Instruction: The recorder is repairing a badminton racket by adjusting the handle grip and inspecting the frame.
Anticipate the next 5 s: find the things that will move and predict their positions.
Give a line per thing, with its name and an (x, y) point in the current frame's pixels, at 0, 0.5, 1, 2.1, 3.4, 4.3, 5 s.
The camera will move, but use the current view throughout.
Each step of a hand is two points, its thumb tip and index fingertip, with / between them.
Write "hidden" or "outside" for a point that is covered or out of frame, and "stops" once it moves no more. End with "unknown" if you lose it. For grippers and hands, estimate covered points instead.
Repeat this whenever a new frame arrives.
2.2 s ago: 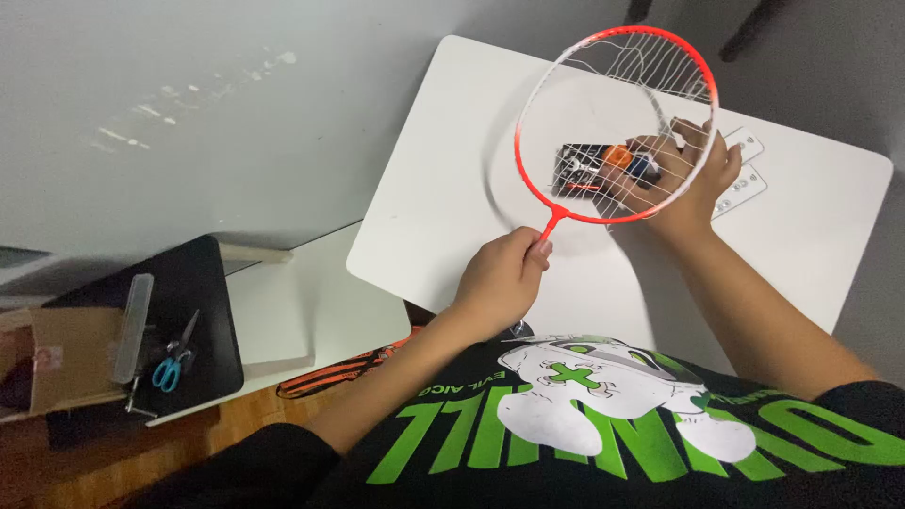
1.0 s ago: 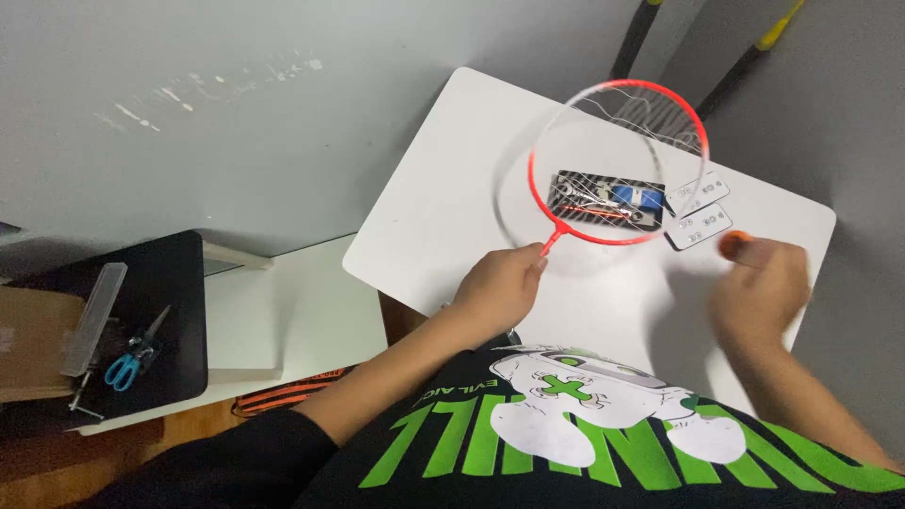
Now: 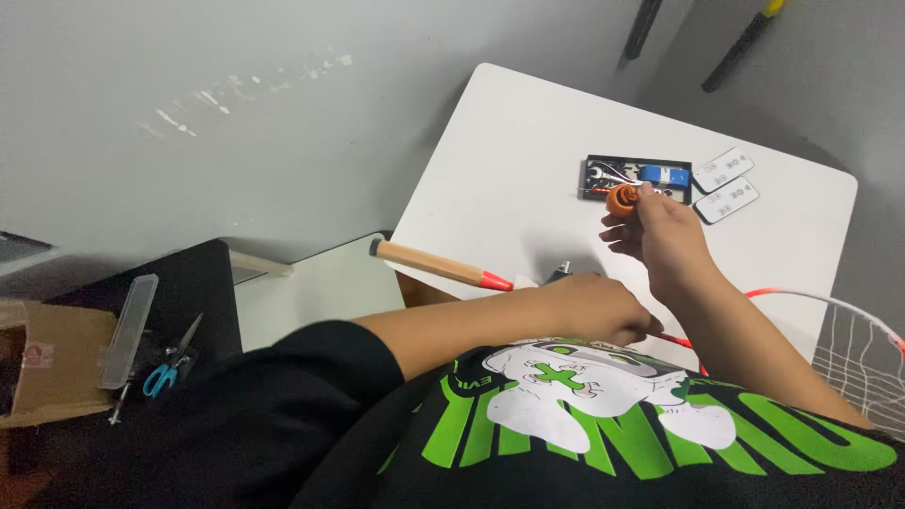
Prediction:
red and white badminton racket: (676, 341) (709, 296) (387, 235) (440, 292) (420, 311) (440, 301) (440, 296)
orange and black grip tape: (622, 199) (484, 231) (364, 222) (378, 201) (359, 219) (372, 211) (377, 203)
left hand: (634, 339)/(658, 338) (498, 257)/(491, 212) (366, 227)/(361, 218) (365, 193)/(382, 198) (363, 224)/(363, 217) (354, 210)/(363, 208) (353, 199)/(364, 213)
right hand: (647, 187)/(618, 205) (500, 202)/(487, 229) (410, 228)/(422, 237) (374, 186)/(368, 190) (355, 198)/(375, 196) (375, 193)/(375, 219) (374, 185)/(373, 201)

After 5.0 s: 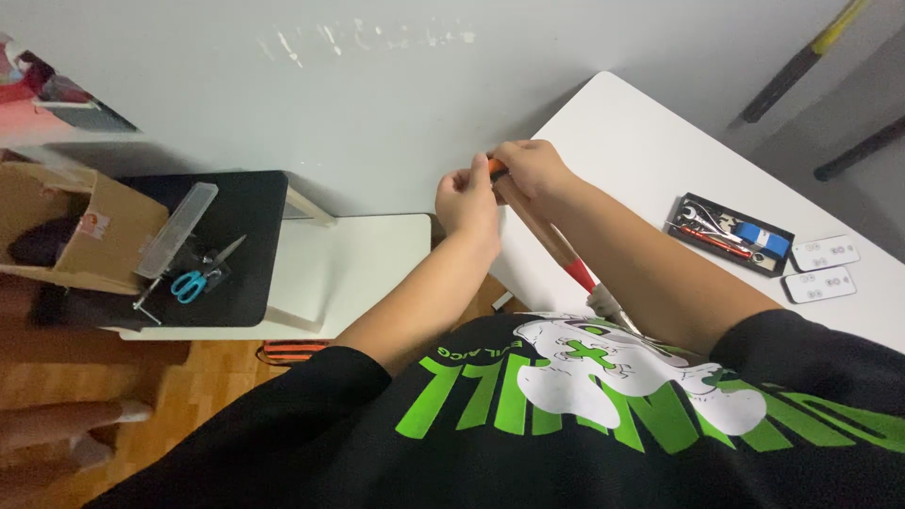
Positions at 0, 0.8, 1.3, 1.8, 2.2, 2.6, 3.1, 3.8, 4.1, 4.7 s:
orange and black grip tape: (495, 167) (490, 159) (486, 165) (486, 168) (480, 172) (485, 171) (485, 164) (473, 171) (478, 170) (473, 177)
left hand: (478, 154)/(479, 173) (487, 160)/(488, 149) (502, 176)/(484, 162) (504, 180)/(483, 168) (503, 180)/(481, 176) (504, 178)/(483, 176) (487, 166)/(483, 166) (476, 182)/(468, 159) (480, 181)/(471, 159) (486, 187)/(473, 175)
right hand: (498, 150)/(489, 165) (504, 151)/(485, 150) (514, 146)/(491, 156) (502, 143)/(498, 159) (484, 147)/(507, 158) (488, 152)/(494, 157) (489, 146)/(491, 171) (485, 144)/(475, 163) (488, 143)/(477, 162) (479, 144)/(487, 162)

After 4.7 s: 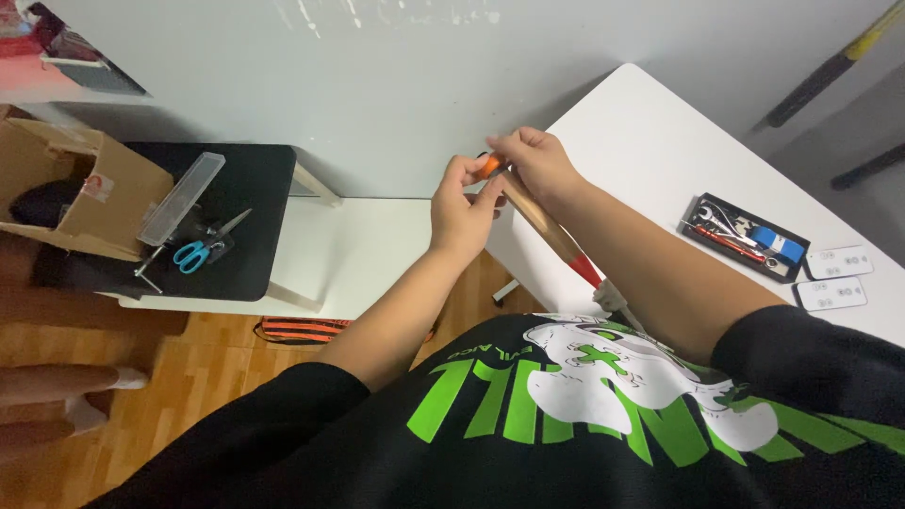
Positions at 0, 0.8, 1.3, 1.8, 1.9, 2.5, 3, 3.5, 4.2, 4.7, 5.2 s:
red and white badminton racket: (570, 253) (572, 266) (571, 266) (569, 268) (569, 269) (571, 270) (574, 271) (575, 269) (567, 265) stops
orange and black grip tape: (488, 167) (497, 178) (496, 180) (493, 180) (496, 179) (500, 180) (507, 180) (503, 178) (499, 176) (503, 170) (497, 173)
left hand: (501, 178)/(488, 165) (505, 187)/(496, 182) (506, 186)/(493, 185) (506, 187)/(492, 185) (509, 186)/(493, 186) (516, 186)/(495, 185) (520, 186)/(497, 187) (512, 182)/(496, 186) (511, 184)/(495, 187) (508, 184)/(496, 184) (483, 171)/(501, 178)
right hand: (497, 134)/(503, 153) (503, 156)/(498, 175) (504, 163)/(499, 169) (499, 151)/(494, 161) (504, 151)/(496, 170) (497, 154)/(507, 168) (508, 162)/(508, 172) (509, 161)/(505, 174) (510, 155)/(501, 178) (516, 150)/(502, 181) (509, 155)/(496, 186)

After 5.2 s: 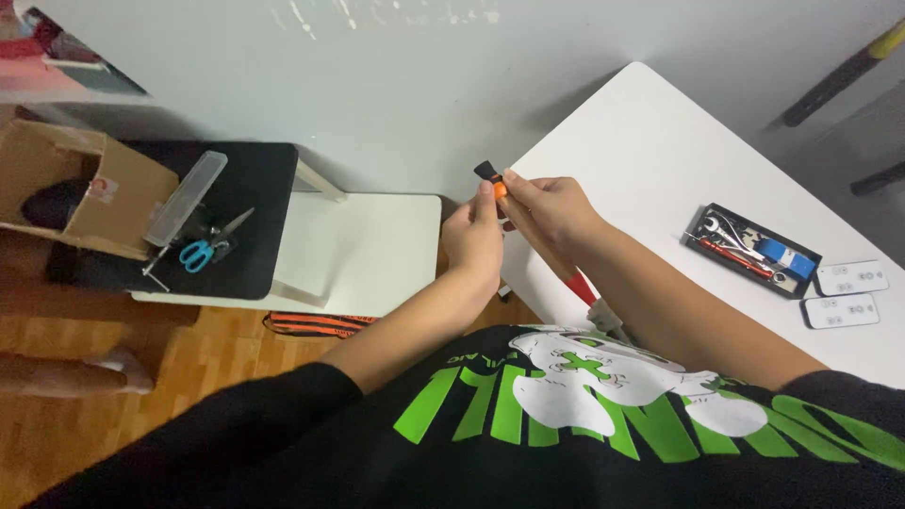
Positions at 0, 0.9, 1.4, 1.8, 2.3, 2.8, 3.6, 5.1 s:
red and white badminton racket: (570, 276) (567, 265) (570, 276) (570, 272) (566, 270) (563, 267) (567, 267) (544, 255)
orange and black grip tape: (498, 188) (497, 188) (492, 182) (497, 183) (493, 180) (499, 189) (498, 183) (475, 189)
left hand: (483, 186)/(502, 191) (486, 182)/(500, 191) (495, 194)/(510, 208) (504, 202)/(515, 214) (499, 195)/(514, 210) (515, 211)/(528, 222) (504, 200)/(519, 216) (495, 215)/(508, 221)
right hand: (509, 170)/(498, 200) (500, 161)/(496, 181) (508, 178)/(496, 196) (523, 186)/(515, 202) (509, 181)/(504, 198) (525, 196)/(516, 217) (516, 189)/(512, 205) (506, 201)/(507, 213)

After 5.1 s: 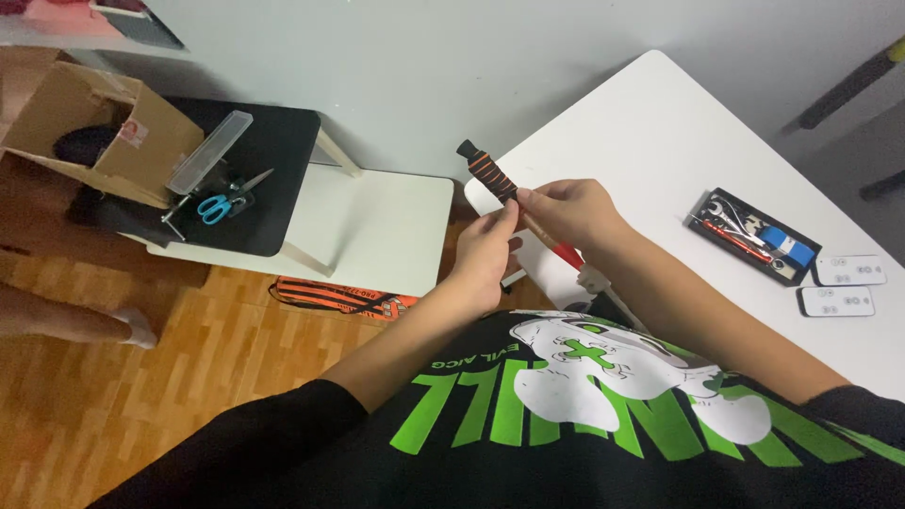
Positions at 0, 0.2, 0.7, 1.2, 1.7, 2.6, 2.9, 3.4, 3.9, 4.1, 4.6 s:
red and white badminton racket: (559, 249) (555, 250) (547, 243) (543, 237) (541, 238) (540, 247) (539, 250) (506, 224) (533, 258) (534, 249) (526, 251)
orange and black grip tape: (492, 177) (489, 182) (490, 187) (485, 186) (481, 187) (476, 193) (476, 194) (474, 192) (468, 203) (476, 195) (468, 193)
left hand: (511, 205)/(524, 211) (512, 214)/(527, 222) (515, 220)/(514, 221) (514, 213)/(508, 231) (505, 213)/(506, 230) (504, 218)/(500, 249) (500, 227)/(504, 252) (493, 221)/(499, 215) (490, 239)/(493, 229) (496, 239)/(504, 235) (485, 227)/(497, 231)
right hand: (523, 191)/(524, 204) (522, 200)/(517, 211) (524, 201)/(519, 202) (524, 200)/(509, 211) (518, 198)/(509, 209) (518, 208)/(522, 229) (500, 214)/(513, 232) (502, 215)/(519, 222) (505, 220)/(510, 238) (511, 209)/(500, 231) (507, 200)/(511, 224)

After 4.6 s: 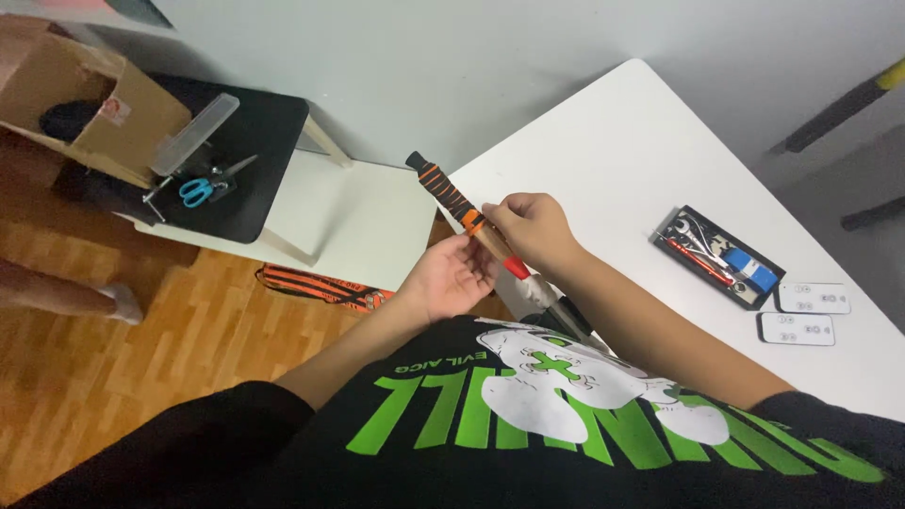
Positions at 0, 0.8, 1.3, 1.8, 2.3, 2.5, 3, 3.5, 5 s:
red and white badminton racket: (506, 257) (505, 260) (508, 263) (504, 262) (483, 245) (484, 250) (500, 261) stops
left hand: (467, 231)/(479, 236) (467, 230)/(473, 235) (467, 226)/(481, 239) (481, 235)/(489, 254) (482, 265)/(471, 248) (483, 268)/(478, 256) (474, 239)/(483, 251) (464, 247)/(474, 239) (468, 234)/(469, 237)
right hand: (489, 206)/(492, 230) (484, 223)/(468, 236) (476, 210)/(472, 230) (483, 224)/(473, 226) (482, 234)/(487, 219) (483, 231)/(495, 229) (475, 226)/(489, 234) (479, 233)/(488, 245) (483, 230)/(482, 244)

